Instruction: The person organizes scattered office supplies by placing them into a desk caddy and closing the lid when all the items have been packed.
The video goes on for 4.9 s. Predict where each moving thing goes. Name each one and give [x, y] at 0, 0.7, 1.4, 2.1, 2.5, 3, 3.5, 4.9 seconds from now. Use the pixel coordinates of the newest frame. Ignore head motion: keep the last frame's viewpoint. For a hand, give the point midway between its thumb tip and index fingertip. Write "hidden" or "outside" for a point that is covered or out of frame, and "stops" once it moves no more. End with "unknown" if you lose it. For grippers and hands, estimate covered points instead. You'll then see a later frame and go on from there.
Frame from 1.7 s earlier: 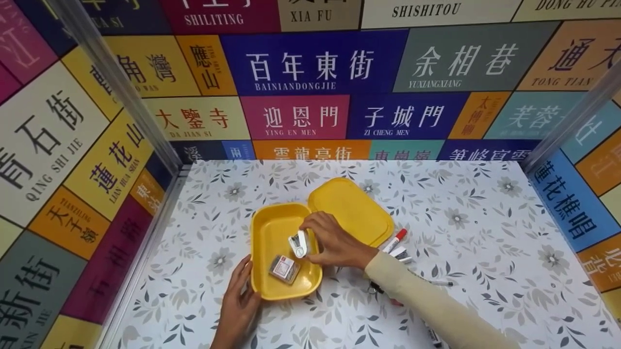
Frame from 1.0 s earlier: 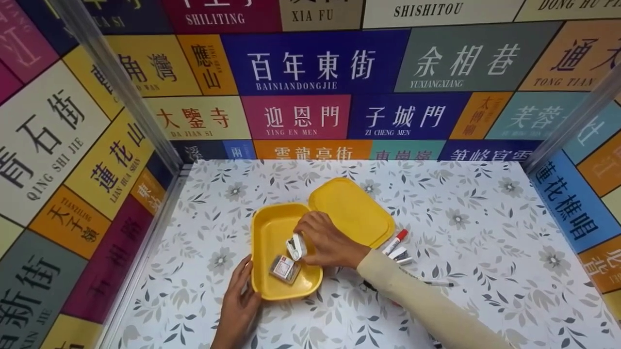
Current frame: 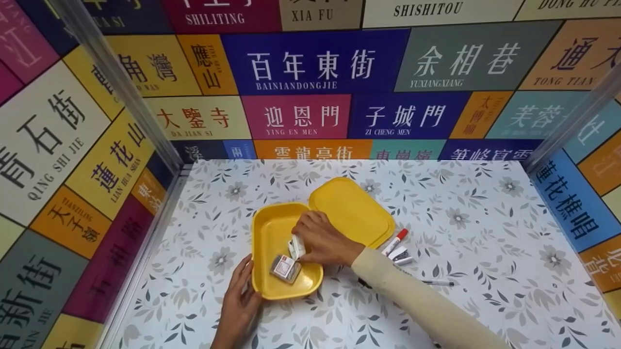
right hand: [301, 242] [302, 240] [311, 235] [335, 236] [343, 237] [354, 239] [364, 244] [377, 259]

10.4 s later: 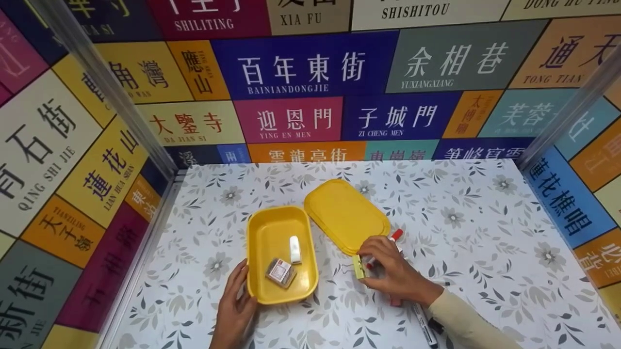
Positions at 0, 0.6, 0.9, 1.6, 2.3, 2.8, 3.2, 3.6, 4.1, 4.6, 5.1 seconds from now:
yellow binder clip: [358, 267] [354, 265] [350, 262] [344, 256] [336, 254] [328, 254] [322, 256] [318, 257] [313, 257] [305, 258] [300, 258]
right hand: [364, 262] [360, 260] [357, 257] [351, 252] [344, 249] [336, 250] [330, 253] [326, 254] [320, 255] [313, 255] [308, 255]

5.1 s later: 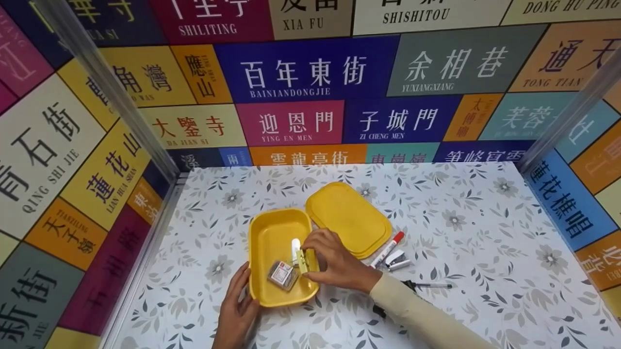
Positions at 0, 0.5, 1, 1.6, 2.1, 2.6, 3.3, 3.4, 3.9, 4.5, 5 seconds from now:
yellow binder clip: [302, 261] [294, 264] [290, 266] [285, 266] [284, 260] [286, 253] [276, 252] stops
right hand: [310, 258] [304, 259] [299, 263] [293, 264] [292, 257] [293, 250] [300, 248] [303, 249] [318, 250] [332, 253] [350, 251]

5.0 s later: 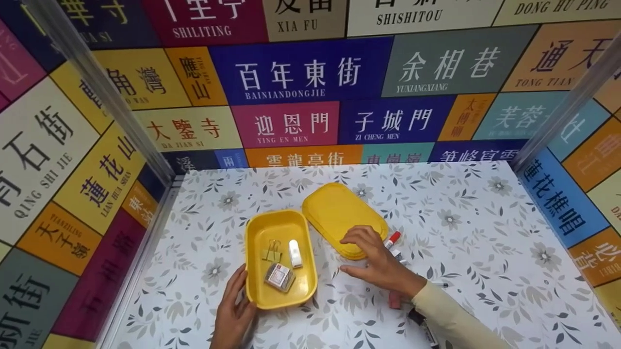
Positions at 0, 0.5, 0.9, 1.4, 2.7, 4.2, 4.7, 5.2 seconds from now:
right hand: [346, 251] [365, 256] [374, 261] [378, 267] [395, 285] [400, 290] stops

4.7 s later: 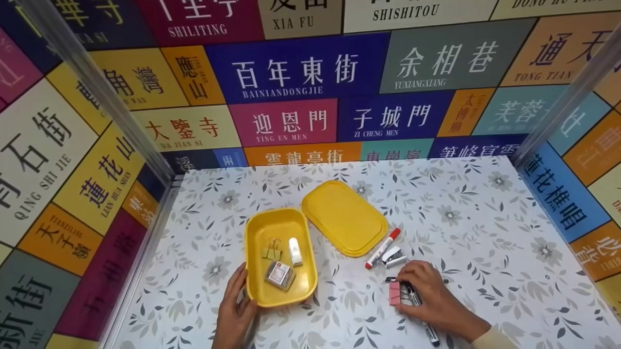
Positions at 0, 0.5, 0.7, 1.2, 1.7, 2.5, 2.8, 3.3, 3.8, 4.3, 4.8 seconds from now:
pink binder clip: [395, 293] [394, 295] [394, 295] [394, 295] [392, 295] [388, 294] [388, 294] [390, 293] [386, 289] [382, 285] [379, 282]
right hand: [401, 289] [401, 290] [400, 291] [400, 291] [398, 290] [394, 290] [393, 290] [396, 289] [393, 284] [389, 280] [386, 278]

